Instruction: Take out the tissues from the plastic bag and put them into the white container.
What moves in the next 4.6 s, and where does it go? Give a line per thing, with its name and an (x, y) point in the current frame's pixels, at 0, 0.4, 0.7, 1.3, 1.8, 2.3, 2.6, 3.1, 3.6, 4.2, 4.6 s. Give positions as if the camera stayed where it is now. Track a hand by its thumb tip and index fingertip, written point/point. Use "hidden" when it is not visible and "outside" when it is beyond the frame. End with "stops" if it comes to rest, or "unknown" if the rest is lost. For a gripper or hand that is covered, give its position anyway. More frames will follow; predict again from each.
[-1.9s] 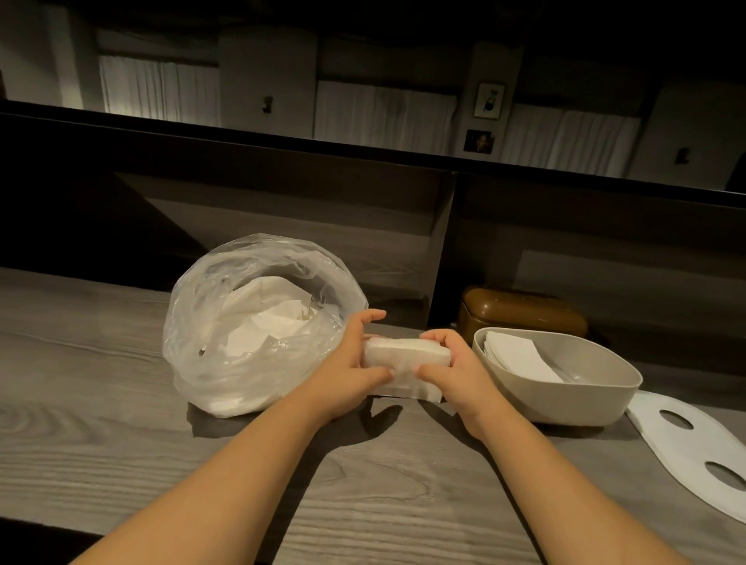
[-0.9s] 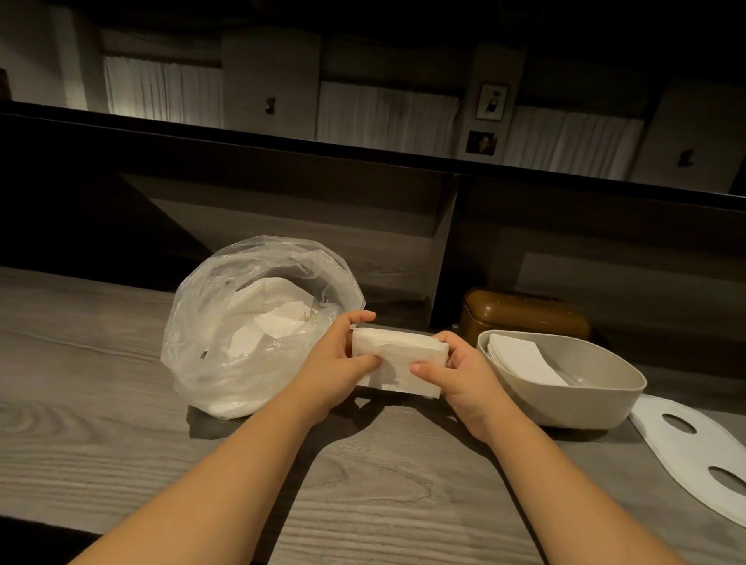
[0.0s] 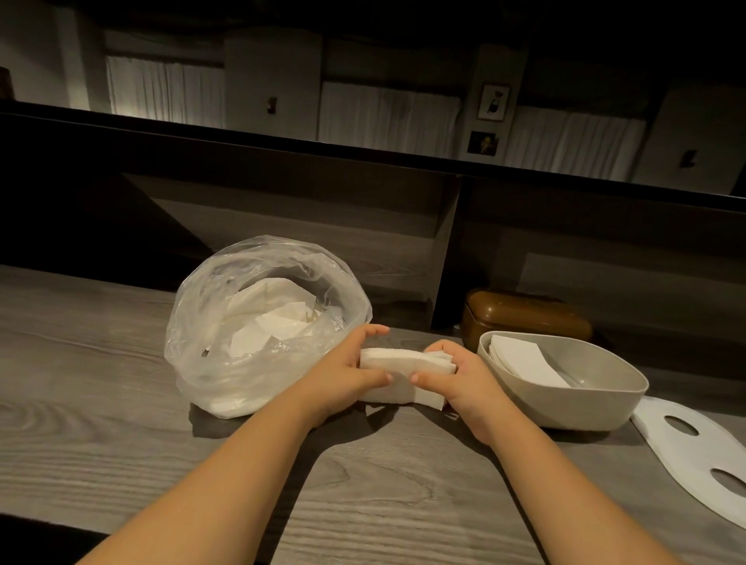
stack of white tissues: (406, 375) (401, 370) (397, 355) (408, 374) (410, 373) (408, 358) (398, 372) (435, 318) (537, 331) (466, 337) (461, 354)
left hand: (392, 374)/(391, 327) (387, 359)/(387, 350) (381, 344)/(378, 331) (388, 373)/(382, 310) (400, 392)/(390, 312) (391, 346)/(389, 331) (400, 327)/(394, 317) (423, 293)/(420, 296) (518, 344)/(514, 359) (447, 340)/(438, 347) (436, 338)/(431, 347)
right hand: (406, 373)/(415, 355) (408, 365)/(416, 345) (415, 347)/(418, 331) (407, 383)/(425, 335) (404, 383)/(421, 336) (410, 363)/(417, 346) (394, 347)/(398, 333) (447, 288)/(446, 289) (550, 303)/(548, 309) (472, 314)/(478, 318) (457, 321)/(466, 335)

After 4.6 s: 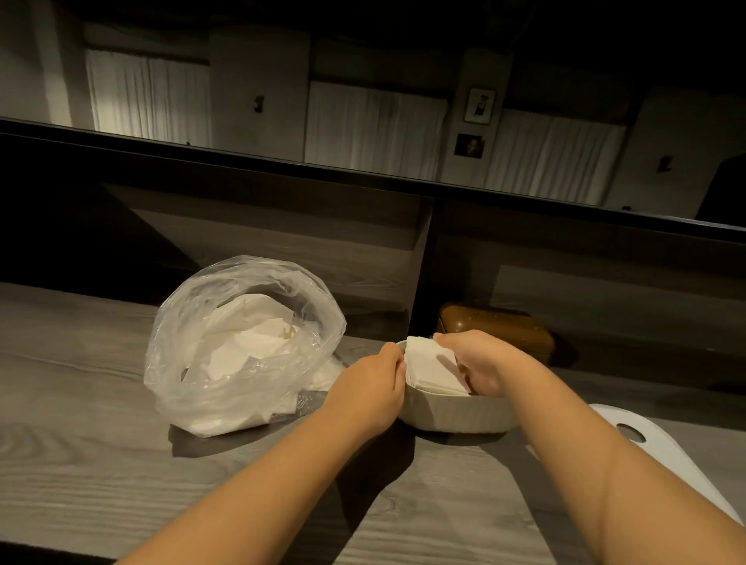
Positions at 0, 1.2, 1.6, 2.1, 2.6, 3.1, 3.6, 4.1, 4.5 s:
stack of white tissues: (435, 366) (440, 386) stops
stack of white tissues: hidden (256, 364) (249, 348) (281, 282) (363, 352) (392, 359) (412, 340) (402, 347) (363, 391)
left hand: (406, 356)/(402, 363) (230, 399)/(273, 398) (211, 348)/(235, 337) (189, 279)/(189, 263) (319, 310)/(356, 325) (365, 377)/(373, 377) (323, 325)/(314, 318) (335, 344)/(345, 336) (322, 321)/(331, 325)
right hand: (428, 337)/(438, 348) (293, 357)/(276, 349) (247, 370)/(266, 350) (277, 267)/(282, 259) (369, 324)/(373, 314) (404, 334)/(403, 315) (409, 337)/(404, 315) (397, 335)/(398, 318) (354, 367)/(358, 361)

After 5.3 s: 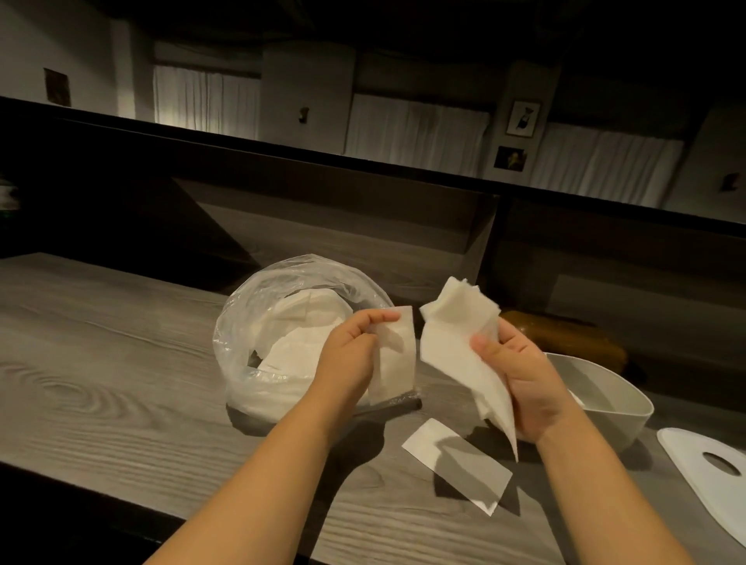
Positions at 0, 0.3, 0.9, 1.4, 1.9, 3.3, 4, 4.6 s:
stack of white tissues: (460, 345) (430, 383) (437, 361) (421, 378) (409, 378) (393, 342) (426, 400) (452, 407)
single white folded tissue: (457, 465) (457, 465) (457, 465) (457, 465) (457, 465) (460, 449) hidden hidden
left hand: (375, 330)/(403, 315) (412, 323)/(421, 333) (391, 322)/(404, 310) (402, 328)/(396, 321) (386, 335)/(386, 336) (384, 308)/(376, 298) (437, 399)/(432, 353) (449, 422)/(439, 333)
right hand: (468, 336)/(460, 309) (420, 359)/(429, 348) (445, 323)/(450, 311) (417, 340)/(436, 332) (406, 386)/(403, 378) (427, 417)/(438, 410) (423, 371)/(438, 336) (440, 413)/(469, 365)

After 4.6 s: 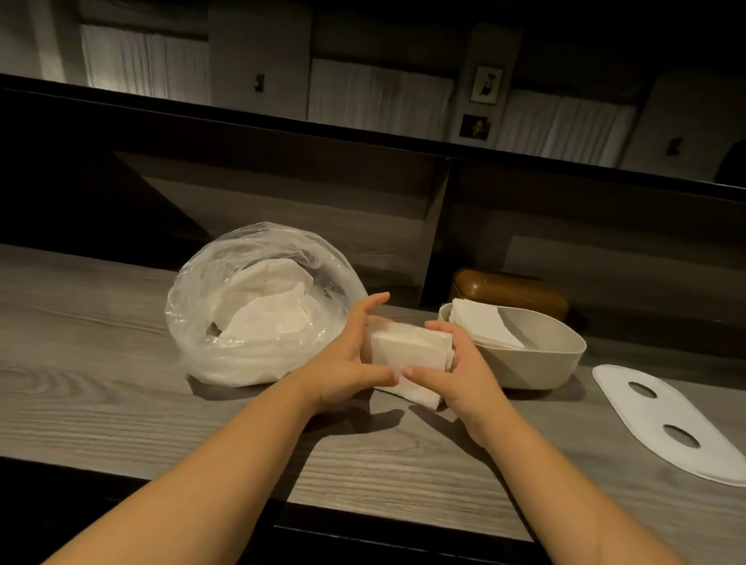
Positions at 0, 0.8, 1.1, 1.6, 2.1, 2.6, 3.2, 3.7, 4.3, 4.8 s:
stack of white tissues: (408, 360) (406, 360) (403, 361) (406, 358) (402, 356) (395, 368) (396, 368) (393, 364) (397, 363) (525, 281)
left hand: (405, 373)/(393, 292) (397, 370)/(391, 294) (383, 357)/(386, 295) (390, 363)/(387, 331) (422, 338)/(420, 333) (407, 343)/(409, 341) (408, 356)/(422, 340) (398, 317)/(413, 335) (412, 337)/(408, 334) (467, 295)/(472, 296)
right hand: (397, 366)/(423, 320) (394, 365)/(416, 315) (406, 361)/(421, 330) (411, 360)/(425, 333) (400, 340)/(409, 319) (402, 342)/(407, 313) (427, 309)/(427, 315) (419, 307)/(417, 315) (419, 312)/(427, 306) (527, 272)/(527, 271)

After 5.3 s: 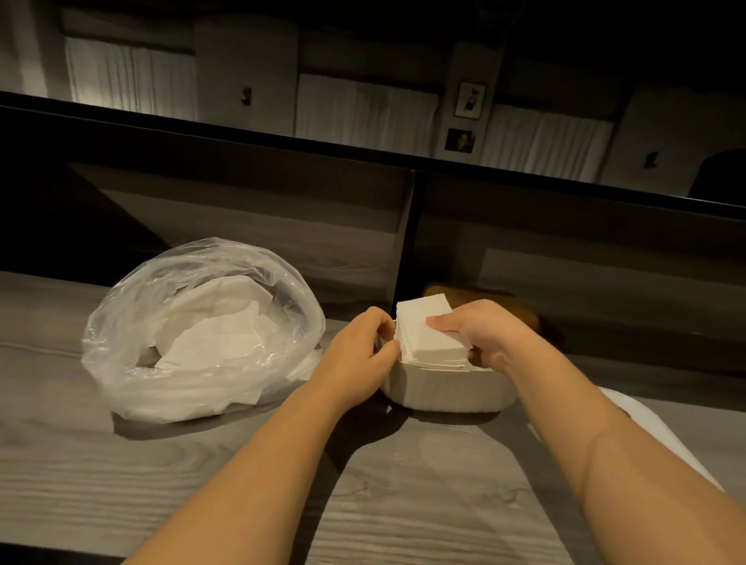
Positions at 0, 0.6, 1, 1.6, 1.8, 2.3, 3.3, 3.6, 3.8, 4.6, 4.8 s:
stack of white tissues: hidden hidden hidden (223, 339) (224, 336) (196, 334) (283, 331) (276, 331) (282, 323) (229, 316) (228, 298)
left hand: (397, 335)/(396, 332) (392, 327)/(390, 301) (332, 286)/(348, 262) (138, 314)/(174, 288) (135, 309)/(170, 286) (112, 307)/(121, 281) (242, 297)/(259, 314) (239, 297)/(256, 312) (227, 295)/(243, 300) (223, 302)/(239, 301) (224, 294)/(245, 294)
right hand: (423, 322)/(435, 325) (412, 292)/(428, 307) (332, 283)/(323, 299) (223, 355)/(248, 304) (226, 358)/(246, 312) (190, 369)/(213, 329) (295, 293)/(303, 290) (306, 289)/(301, 293) (324, 280)/(316, 286) (306, 210)/(295, 241) (245, 246)/(247, 267)

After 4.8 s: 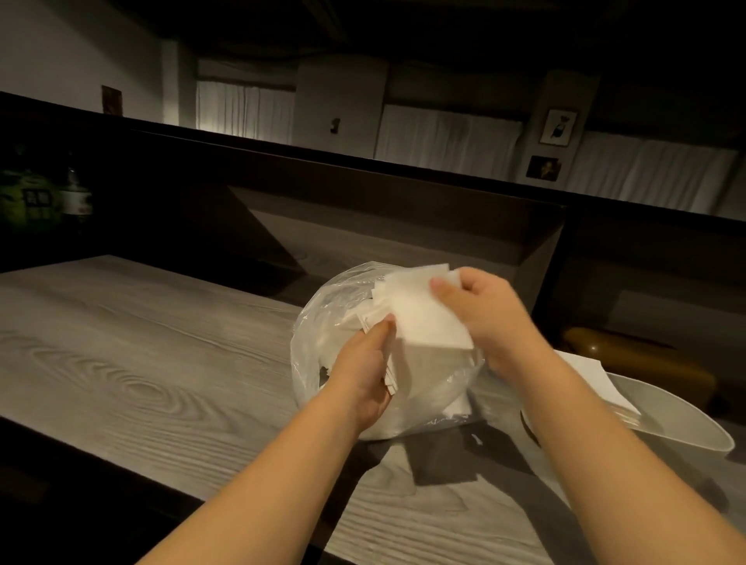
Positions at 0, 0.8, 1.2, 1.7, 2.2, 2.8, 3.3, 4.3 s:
stack of white tissues: (408, 323) (330, 307) (318, 305) (326, 305) (331, 303) (409, 347) (352, 312) (445, 365)
left hand: (401, 318)/(413, 319) (324, 295)/(329, 296) (313, 295)/(316, 295) (321, 293)/(322, 288) (327, 293)/(330, 289) (387, 304)/(411, 323) (358, 304)/(359, 296) (444, 318)/(448, 329)
right hand: (433, 276)/(431, 296) (394, 364)/(377, 360) (379, 415)/(340, 397) (362, 411)/(355, 406) (458, 304)/(449, 293) (430, 333)/(437, 317) (422, 386)/(420, 358) (471, 333)/(467, 347)

